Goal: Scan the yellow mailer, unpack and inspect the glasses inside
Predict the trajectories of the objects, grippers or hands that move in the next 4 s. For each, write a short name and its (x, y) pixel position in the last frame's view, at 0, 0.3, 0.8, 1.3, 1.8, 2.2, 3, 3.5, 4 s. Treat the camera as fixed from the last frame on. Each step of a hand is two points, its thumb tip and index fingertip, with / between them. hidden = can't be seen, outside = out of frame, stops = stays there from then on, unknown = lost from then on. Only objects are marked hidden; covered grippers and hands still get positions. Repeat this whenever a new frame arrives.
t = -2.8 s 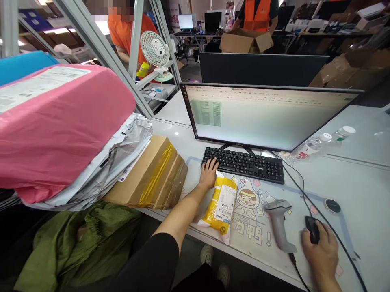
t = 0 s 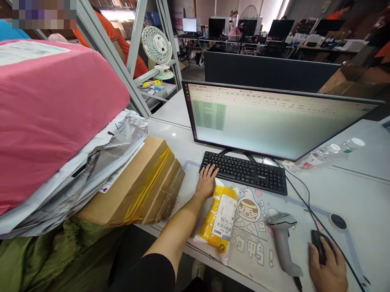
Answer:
left hand: (214, 180)/(218, 169) (214, 181)/(218, 169) (216, 181)/(218, 169) (216, 183)/(218, 169) (216, 181)/(218, 169) (215, 181)/(218, 169) (216, 182)/(223, 170) (217, 183)/(221, 170) (198, 193)/(195, 181)

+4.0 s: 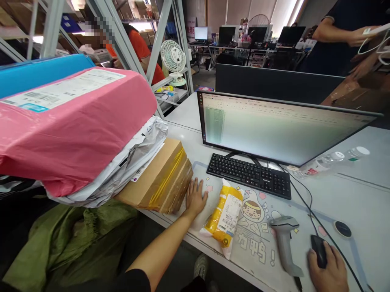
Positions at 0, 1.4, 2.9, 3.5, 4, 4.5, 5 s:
black computer mouse: (319, 250) (321, 247) (320, 247) (321, 247) (320, 247) (320, 238) (314, 233)
right hand: (311, 250)/(326, 241) (315, 247)/(326, 240) (315, 249)/(324, 239) (316, 249)/(324, 239) (316, 249)/(324, 240) (315, 239)/(325, 230) (310, 236)/(319, 228)

